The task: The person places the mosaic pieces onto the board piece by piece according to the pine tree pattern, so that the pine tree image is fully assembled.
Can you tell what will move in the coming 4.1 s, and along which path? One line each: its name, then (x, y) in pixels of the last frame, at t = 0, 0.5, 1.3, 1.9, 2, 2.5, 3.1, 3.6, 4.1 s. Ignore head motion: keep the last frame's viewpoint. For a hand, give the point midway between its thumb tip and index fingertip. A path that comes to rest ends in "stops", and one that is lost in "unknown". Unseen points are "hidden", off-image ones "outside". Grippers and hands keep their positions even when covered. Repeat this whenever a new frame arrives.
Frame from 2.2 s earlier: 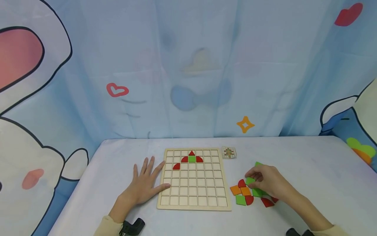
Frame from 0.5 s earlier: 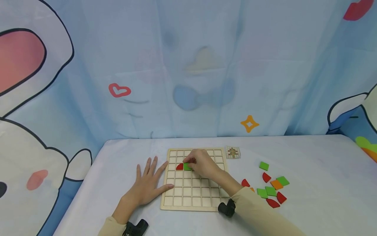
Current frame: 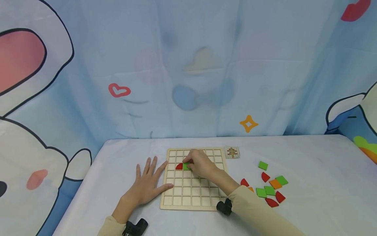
orange square mosaic tile: (238, 191) (238, 191) (238, 191) (238, 191) (238, 190) (239, 190) (240, 189) (240, 187) (212, 172)
right hand: (196, 163) (196, 163) (205, 163) (242, 186) (243, 190) (244, 191) (246, 190) (245, 188) (219, 171)

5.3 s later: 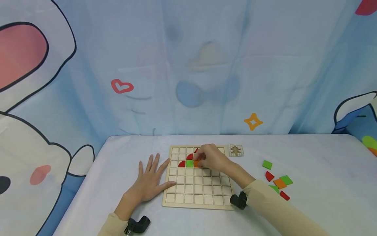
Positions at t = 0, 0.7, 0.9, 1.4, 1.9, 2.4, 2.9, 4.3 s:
green square mosaic tile: (248, 201) (248, 201) (248, 201) (248, 201) (248, 201) (248, 201) (245, 203) (231, 182)
right hand: (206, 161) (205, 160) (205, 160) (207, 161) (223, 169) (249, 200) (251, 201) (237, 182)

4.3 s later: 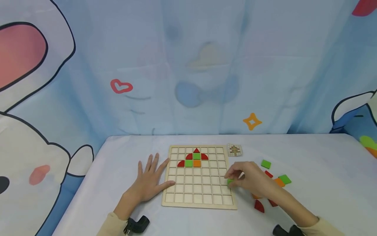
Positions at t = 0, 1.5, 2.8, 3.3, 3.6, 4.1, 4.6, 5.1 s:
green square mosaic tile: (230, 182) (205, 165) stops
red quarter-circle mosaic tile: hidden hidden (251, 184) (248, 183) (249, 184) (251, 183) (232, 168) (214, 163)
right hand: (236, 182) (214, 161) (256, 187) (254, 183) (255, 183) (256, 184) (238, 171) (221, 160)

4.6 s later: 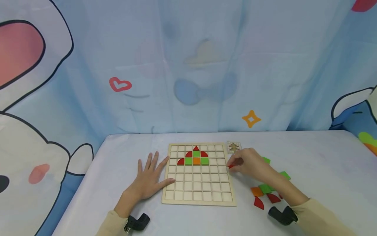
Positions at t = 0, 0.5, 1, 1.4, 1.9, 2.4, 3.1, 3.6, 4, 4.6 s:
red quarter-circle mosaic tile: (232, 166) (214, 161) stops
right hand: (237, 168) (221, 157) (220, 157) (220, 158) (221, 159) (246, 182) (267, 206) (264, 201) stops

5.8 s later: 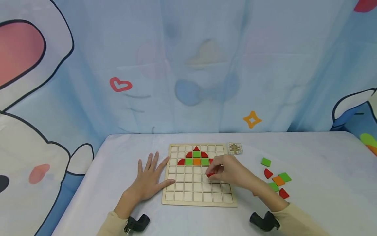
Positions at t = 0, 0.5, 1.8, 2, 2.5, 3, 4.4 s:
red quarter-circle mosaic tile: (210, 174) (192, 168) (189, 171) stops
right hand: (218, 175) (200, 167) (197, 168) (199, 170) (199, 170) (225, 181) (270, 190)

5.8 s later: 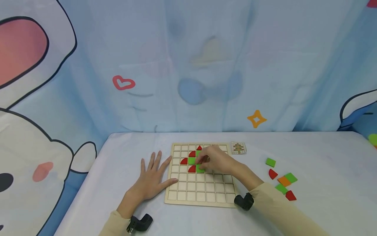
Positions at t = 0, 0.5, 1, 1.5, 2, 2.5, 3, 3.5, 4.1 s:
red quarter-circle mosaic tile: (282, 201) (282, 201) (282, 201) (282, 201) (282, 201) (281, 202) (281, 203) (279, 205) (224, 176)
right hand: (208, 166) (208, 166) (208, 166) (213, 169) (255, 177) (284, 202) (285, 201) (286, 201) (231, 174)

